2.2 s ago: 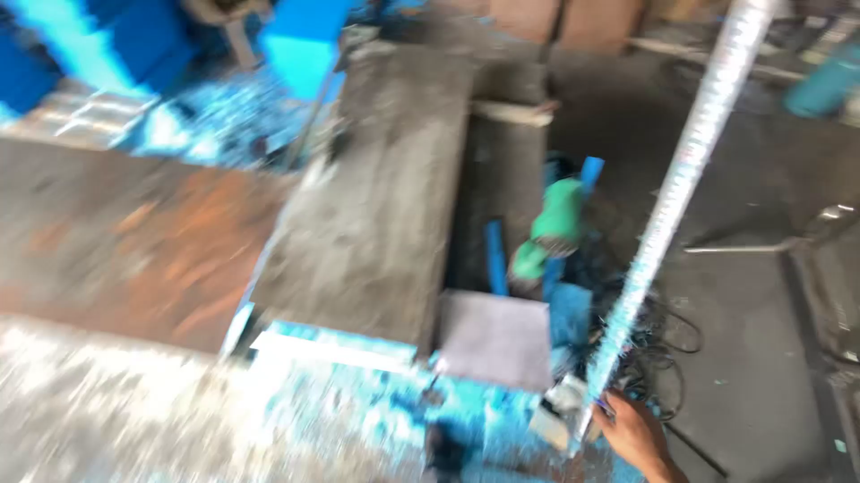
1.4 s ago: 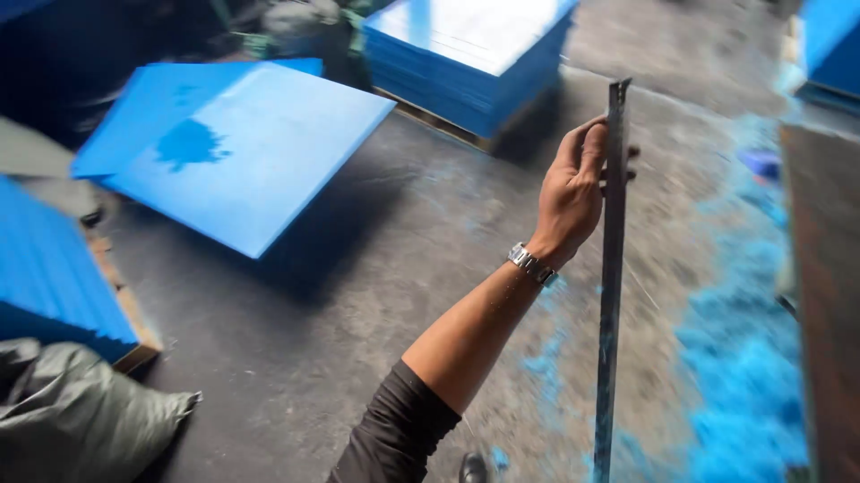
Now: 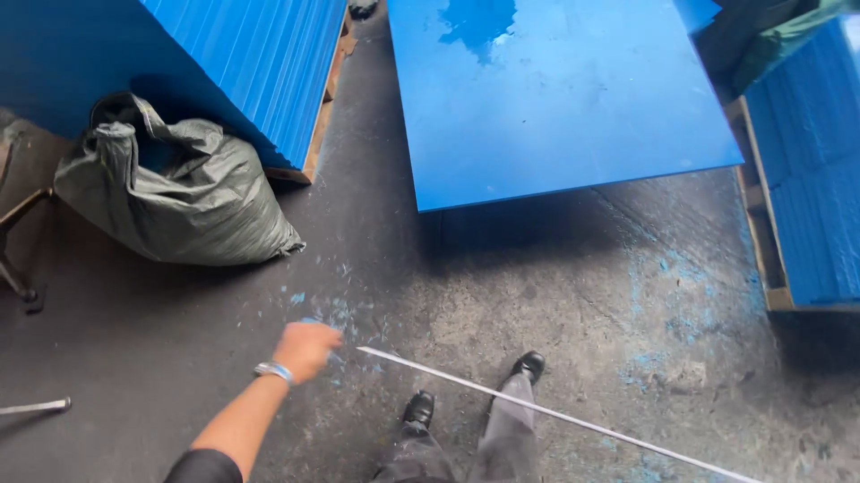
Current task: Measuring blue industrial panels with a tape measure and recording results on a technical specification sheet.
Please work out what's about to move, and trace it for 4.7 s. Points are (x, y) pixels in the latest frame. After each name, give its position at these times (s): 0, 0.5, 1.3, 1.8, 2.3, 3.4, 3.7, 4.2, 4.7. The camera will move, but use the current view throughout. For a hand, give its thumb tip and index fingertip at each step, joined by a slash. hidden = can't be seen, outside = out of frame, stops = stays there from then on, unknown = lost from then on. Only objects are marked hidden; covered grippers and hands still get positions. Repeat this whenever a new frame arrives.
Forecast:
metal measuring tape strip: (543, 381) (642, 290) (551, 242) (542, 211) (525, 189) (518, 203) (525, 206) (512, 203) (533, 203)
blue ballpoint pen: outside (841, 346) (711, 222) (597, 216) (639, 195) (673, 200) (598, 225) (529, 223) (532, 230)
left hand: (326, 349)/(325, 346) (453, 300)/(454, 276) (412, 271)/(412, 270) (446, 217)/(445, 215) (437, 206)/(434, 204) (424, 203)/(425, 201) (444, 214)/(445, 212) (461, 210)/(460, 205) (454, 211)/(453, 209)

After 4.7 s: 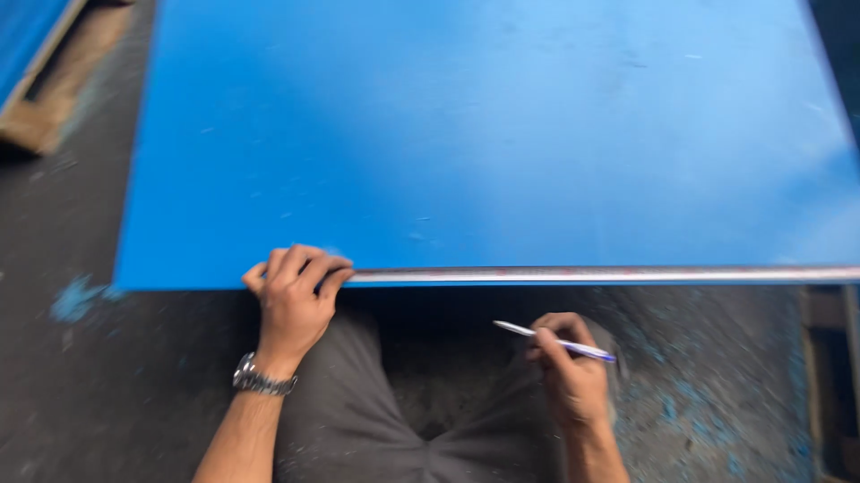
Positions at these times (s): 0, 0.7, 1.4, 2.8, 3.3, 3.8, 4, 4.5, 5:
metal measuring tape strip: (571, 274) (560, 285) (552, 292) (552, 287) stops
blue ballpoint pen: (555, 341) (625, 333) (585, 309) (562, 303) (561, 300) (560, 294) (560, 294) (558, 295) (554, 303)
left hand: (352, 270)/(347, 266) (332, 263)/(323, 265) (316, 263)/(312, 262) (310, 263)/(306, 264) stops
right hand: (540, 336)/(544, 331) (682, 327)/(601, 335) (587, 301)/(564, 289) (526, 303)/(521, 294) (526, 302)/(522, 292) (526, 296)/(521, 287) (524, 294)/(520, 286) (525, 296)/(519, 289) (522, 304)/(520, 297)

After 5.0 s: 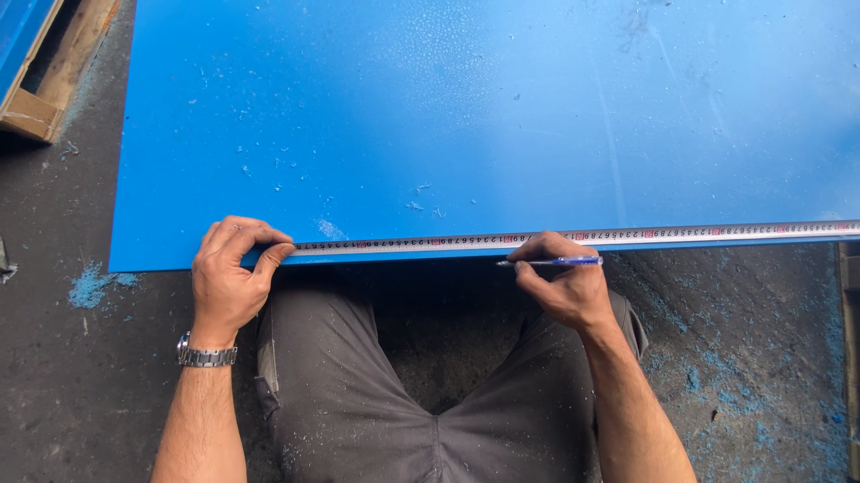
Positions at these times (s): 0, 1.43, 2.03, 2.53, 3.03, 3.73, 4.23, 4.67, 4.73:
metal measuring tape strip: (551, 239) hidden hidden (530, 262) (513, 275) (487, 267) (483, 258) stops
blue ballpoint pen: (551, 262) hidden hidden (642, 258) (566, 273) (574, 261) (569, 251) stops
left hand: (291, 239)/(286, 242) (376, 343)/(369, 319) (243, 284)/(246, 273) (160, 250)/(147, 231) (131, 266)/(112, 253) (116, 271)/(98, 260) (111, 274)/(93, 261) (105, 271)/(88, 261) (105, 271)/(86, 261)

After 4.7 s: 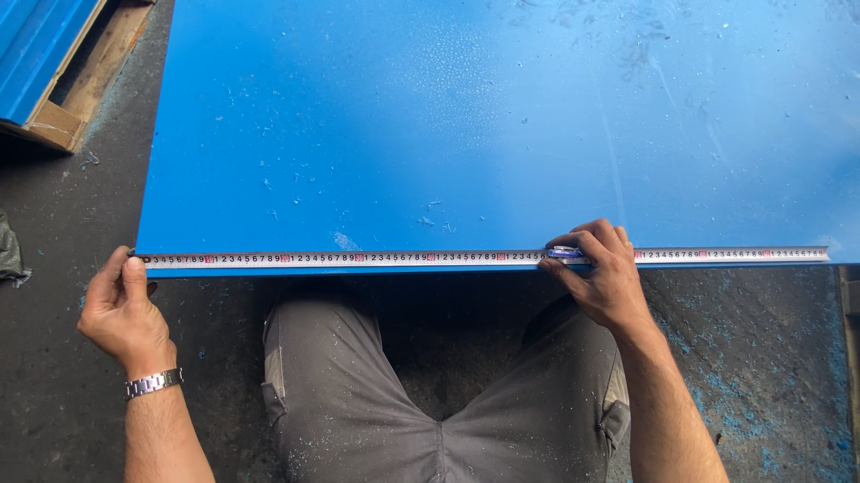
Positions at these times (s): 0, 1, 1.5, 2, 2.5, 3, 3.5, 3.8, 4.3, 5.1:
metal measuring tape strip: (484, 258) (481, 255) (482, 255) (483, 255) (503, 259) (530, 255) (553, 256) (499, 267) (470, 268) (477, 276)
blue ballpoint pen: (566, 252) (565, 248) (567, 246) (568, 249) (580, 254) (619, 260) (657, 266) (592, 265) (578, 257) (646, 288)
left hand: (136, 262)/(120, 252) (133, 269)/(119, 260) (137, 264)/(123, 255) (139, 262)/(125, 252) (148, 255)/(134, 247) (198, 229)/(187, 219) (192, 243)/(163, 226) (414, 323)/(408, 295) (460, 314)/(469, 276) (461, 287)/(461, 284)
right hand: (539, 267)/(554, 250) (538, 265)/(552, 246) (540, 264)/(553, 244) (541, 264)/(555, 246) (558, 267)/(571, 250) unknown

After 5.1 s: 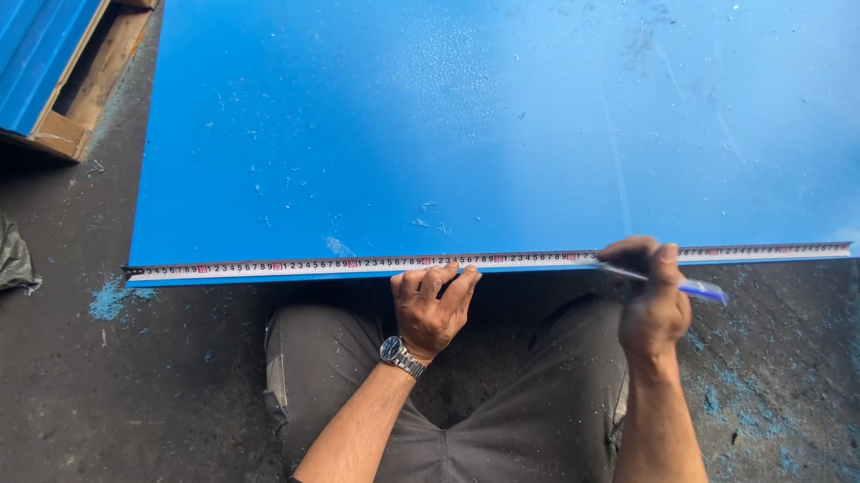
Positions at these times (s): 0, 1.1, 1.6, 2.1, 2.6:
blue ballpoint pen: (665, 282) (559, 271) stops
right hand: (667, 250)/(603, 254) (521, 276)/(519, 270) stops

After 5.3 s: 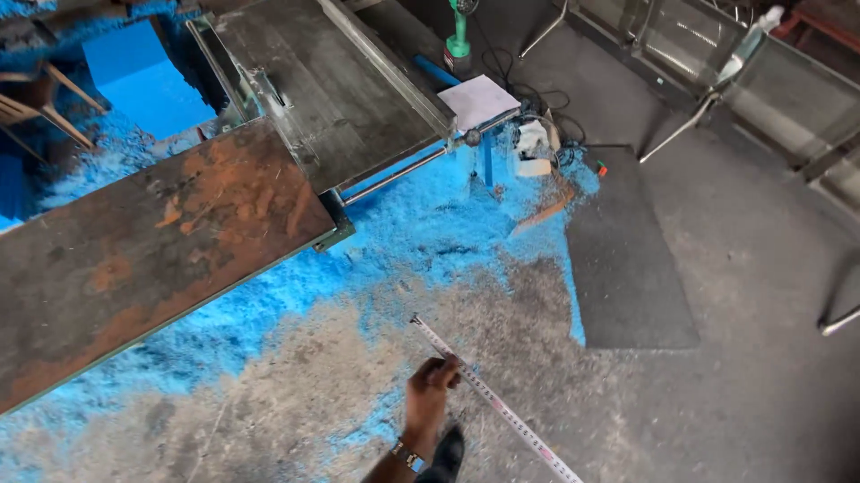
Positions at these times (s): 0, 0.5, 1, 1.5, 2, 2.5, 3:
metal measuring tape strip: (544, 452) (588, 289) (633, 160) (611, 59) (570, 41) (534, 48) (525, 51)
blue ballpoint pen: hidden hidden (728, 175) (665, 48) (618, 30) (573, 33) (569, 41)
left hand: (451, 366)/(458, 367) (455, 228)/(462, 242) (483, 145)/(490, 155) (473, 94)/(477, 105) (464, 76)/(470, 87) (451, 95)/(457, 100) (446, 84)/(453, 88)

